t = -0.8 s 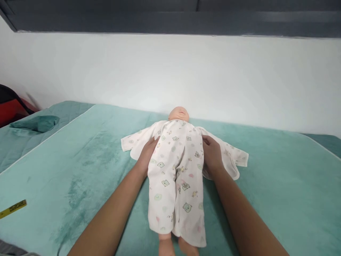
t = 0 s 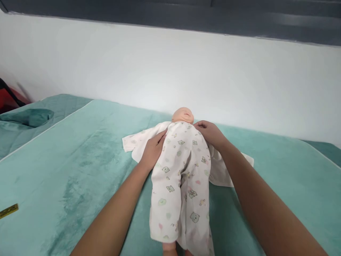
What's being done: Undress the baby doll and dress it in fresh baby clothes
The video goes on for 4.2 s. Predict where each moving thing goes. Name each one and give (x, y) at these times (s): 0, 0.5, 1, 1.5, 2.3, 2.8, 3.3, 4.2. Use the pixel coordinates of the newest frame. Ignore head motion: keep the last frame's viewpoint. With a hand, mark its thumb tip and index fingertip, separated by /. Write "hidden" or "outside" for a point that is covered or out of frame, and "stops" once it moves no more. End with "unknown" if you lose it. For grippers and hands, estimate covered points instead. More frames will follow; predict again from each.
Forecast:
white printed baby pants: (181, 178) (182, 178) (181, 177) (181, 178) (181, 196) (184, 186) (185, 188) (187, 210)
left hand: (168, 136)/(173, 131) (167, 137)/(171, 133) (157, 151)/(160, 143) outside/(159, 238) outside outside outside/(196, 255) outside
right hand: (194, 128)/(193, 130) (191, 129)/(193, 132) (197, 184)/(192, 178) (173, 240)/(170, 250) outside outside outside outside

